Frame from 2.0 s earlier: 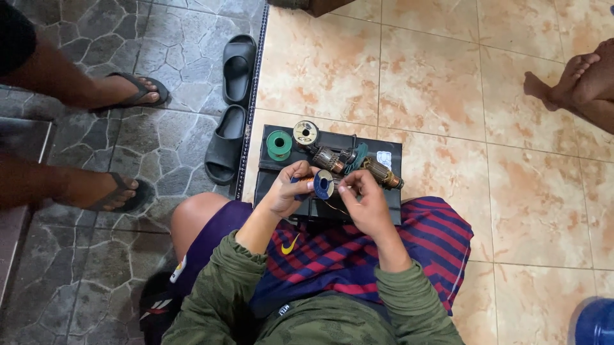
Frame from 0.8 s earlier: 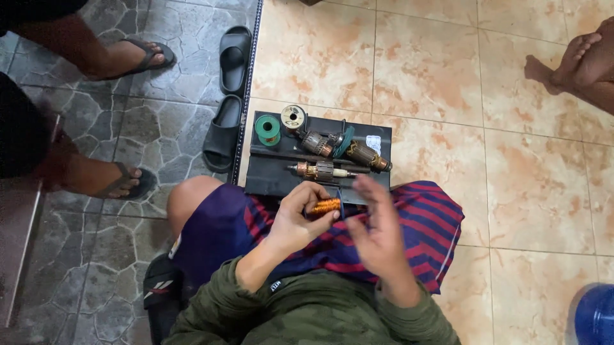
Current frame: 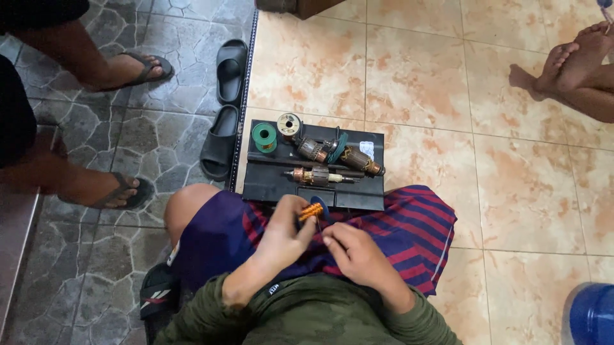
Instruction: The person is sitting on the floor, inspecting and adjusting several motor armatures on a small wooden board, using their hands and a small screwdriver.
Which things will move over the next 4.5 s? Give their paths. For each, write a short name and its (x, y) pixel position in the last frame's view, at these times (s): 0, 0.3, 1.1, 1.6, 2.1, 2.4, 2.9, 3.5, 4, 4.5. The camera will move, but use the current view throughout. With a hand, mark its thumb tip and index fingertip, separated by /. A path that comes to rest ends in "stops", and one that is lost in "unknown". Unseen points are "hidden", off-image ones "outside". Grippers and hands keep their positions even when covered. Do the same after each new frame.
blue spool of copper wire: (311, 211) (313, 242) (316, 231) (329, 216) (314, 191) (311, 187) stops
left hand: (310, 226)/(302, 216) (311, 250)/(308, 239) (314, 233)/(308, 229) (332, 210)/(321, 205) (324, 194)/(300, 192) (321, 190)/(298, 188) (322, 192)/(304, 188) (311, 186)/(299, 184) stops
right hand: (330, 241)/(326, 239) (337, 237)/(333, 236) (335, 223)/(329, 230) (342, 201)/(339, 207) (342, 207)/(339, 193) (337, 210)/(341, 198) (329, 208)/(342, 196) (329, 212)/(338, 195) (333, 206)/(332, 201) (325, 207)/(331, 201)

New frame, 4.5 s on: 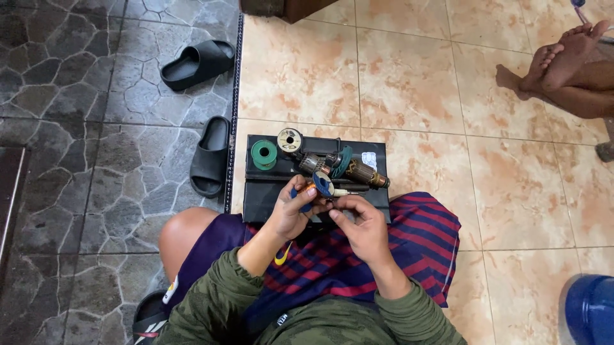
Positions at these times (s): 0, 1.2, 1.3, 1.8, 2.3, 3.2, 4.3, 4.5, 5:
right hand: (329, 213)/(334, 207) (340, 210)/(341, 203) (339, 210)/(343, 195) (353, 207)/(341, 197) (357, 216)/(348, 193) (348, 203)/(345, 208) (344, 211)/(337, 209) (334, 218)/(336, 214) (345, 205)/(348, 203)

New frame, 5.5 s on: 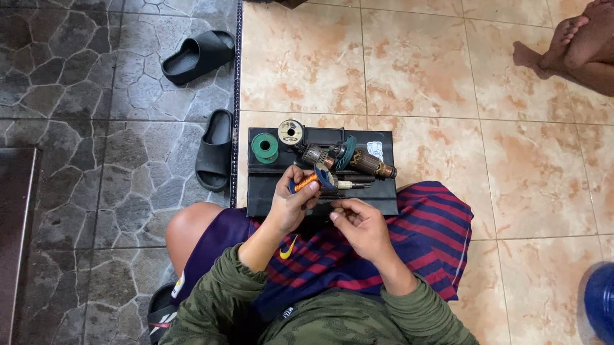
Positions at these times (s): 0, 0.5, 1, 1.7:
right hand: (330, 216)/(330, 205) (346, 197)/(349, 189) (333, 207)/(331, 206) (336, 214)/(334, 203)

